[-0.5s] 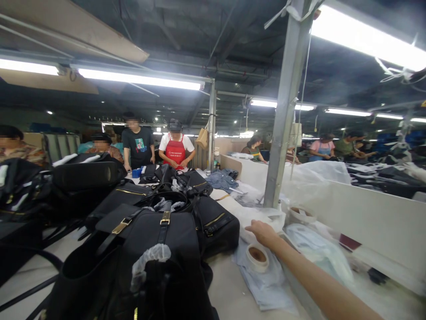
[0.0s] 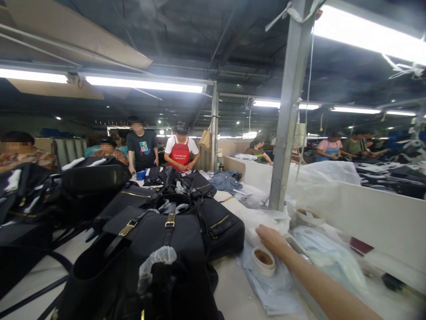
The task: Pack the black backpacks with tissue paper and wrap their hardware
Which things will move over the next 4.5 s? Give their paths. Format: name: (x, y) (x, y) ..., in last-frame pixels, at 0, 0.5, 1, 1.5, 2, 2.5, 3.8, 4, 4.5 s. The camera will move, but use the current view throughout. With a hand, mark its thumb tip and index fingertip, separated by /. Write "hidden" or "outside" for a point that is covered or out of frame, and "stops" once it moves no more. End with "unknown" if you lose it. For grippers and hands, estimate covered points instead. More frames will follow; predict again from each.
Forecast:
small piece of white tissue paper: hidden (246, 266) outside outside outside (168, 310) outside outside outside
right hand: (257, 237)/(258, 235) (246, 274)/(253, 271) outside outside outside (170, 310)/(179, 315) outside outside outside/(159, 306)

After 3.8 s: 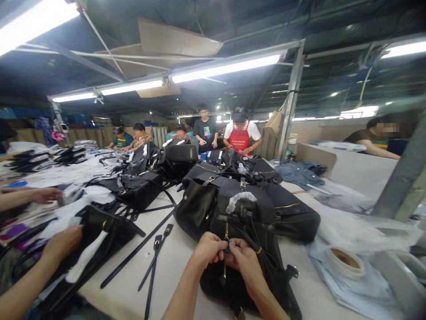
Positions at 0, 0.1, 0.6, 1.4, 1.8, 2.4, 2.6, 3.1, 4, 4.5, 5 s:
small piece of white tissue paper: (227, 250) (227, 249) (228, 257) (228, 255) (230, 256) (227, 255) (227, 254) (226, 256) (225, 245) (226, 241) (223, 249)
left hand: (229, 244)/(223, 253) (228, 245)/(223, 254) (227, 246)/(224, 253) (227, 240)/(228, 251) (231, 245)/(228, 252) (228, 241)/(226, 248) (228, 242)/(226, 248) (229, 243)/(224, 248) (224, 242)/(222, 247) (223, 244)/(227, 249) (221, 238)/(222, 243)
right hand: (228, 240)/(228, 244) (228, 240)/(227, 243) (232, 244)/(230, 235) (230, 240)/(227, 230) (230, 242)/(227, 227) (231, 241)/(233, 230) (231, 241)/(233, 230) (229, 242)/(231, 236) (227, 238)/(229, 240) (229, 235)/(228, 238) (227, 236)/(225, 245)

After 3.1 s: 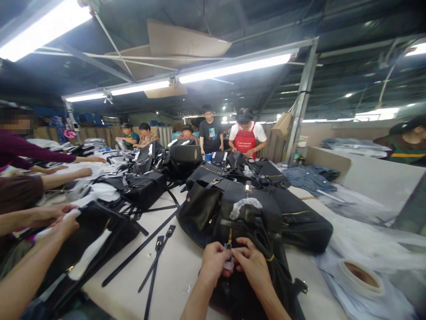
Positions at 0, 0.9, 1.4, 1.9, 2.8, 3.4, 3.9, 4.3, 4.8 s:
small piece of white tissue paper: (229, 263) (229, 252) (229, 247) (226, 255) (229, 247) (230, 243) (232, 244) (232, 247) (229, 247)
strip of clear tape: hidden hidden hidden hidden hidden hidden outside (356, 306) (232, 244)
left hand: (233, 250)/(228, 255) (227, 248)/(226, 253) (227, 251)/(230, 256) (225, 243)/(226, 249) (234, 247)/(230, 256) (234, 246)/(229, 251) (236, 248)/(230, 251) (236, 247)/(232, 256) (232, 244)/(230, 259)
right hand: (233, 249)/(235, 242) (231, 244)/(232, 246) (233, 241)/(231, 244) (231, 242)/(229, 251) (232, 254)/(233, 247) outside outside outside (237, 244)/(237, 252)

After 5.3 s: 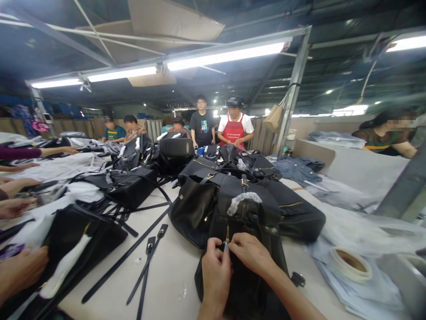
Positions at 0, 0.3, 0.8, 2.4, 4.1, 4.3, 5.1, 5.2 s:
black backpack with gold zipper and buckle: (244, 258) (244, 258) (244, 258) (244, 258) hidden (253, 261) (257, 277) (258, 278)
left hand: (228, 247)/(225, 246) (229, 243)/(228, 248) (232, 243)/(227, 253) (230, 250)/(227, 248) (165, 200)/(165, 203) (196, 255)/(201, 272) (240, 256)/(243, 248) (246, 267)/(250, 251)

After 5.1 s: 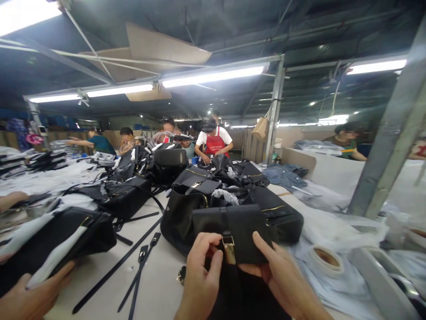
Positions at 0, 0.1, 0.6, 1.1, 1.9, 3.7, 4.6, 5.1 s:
black backpack with gold zipper and buckle: (236, 271) (236, 271) (232, 266) (234, 269) (232, 268) (239, 259) (240, 265) (241, 259)
left hand: (219, 251)/(222, 244) (223, 259)/(226, 246) (225, 263)/(230, 260) (222, 249)/(225, 260) (216, 252)/(227, 266) outside (230, 252)/(232, 257) outside
right hand: (251, 231)/(243, 231) (249, 230)/(242, 231) (246, 229)/(239, 231) (247, 233)/(239, 232) (245, 239)/(235, 238) (228, 210)/(222, 209) (234, 232)/(229, 232) (236, 228)/(230, 228)

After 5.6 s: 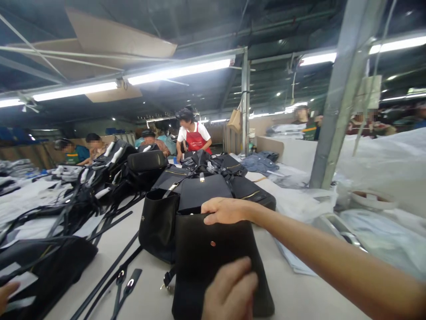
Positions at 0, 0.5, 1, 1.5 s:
black backpack with gold zipper and buckle: (218, 256) (221, 252) (226, 250) (226, 248)
left hand: (238, 276)/(245, 254) (243, 218)/(249, 213) (253, 216)/(259, 227) (256, 218)/(261, 230)
right hand: (207, 222)/(205, 223) (257, 219)/(252, 213) (262, 222)/(262, 224) (264, 229)/(265, 231)

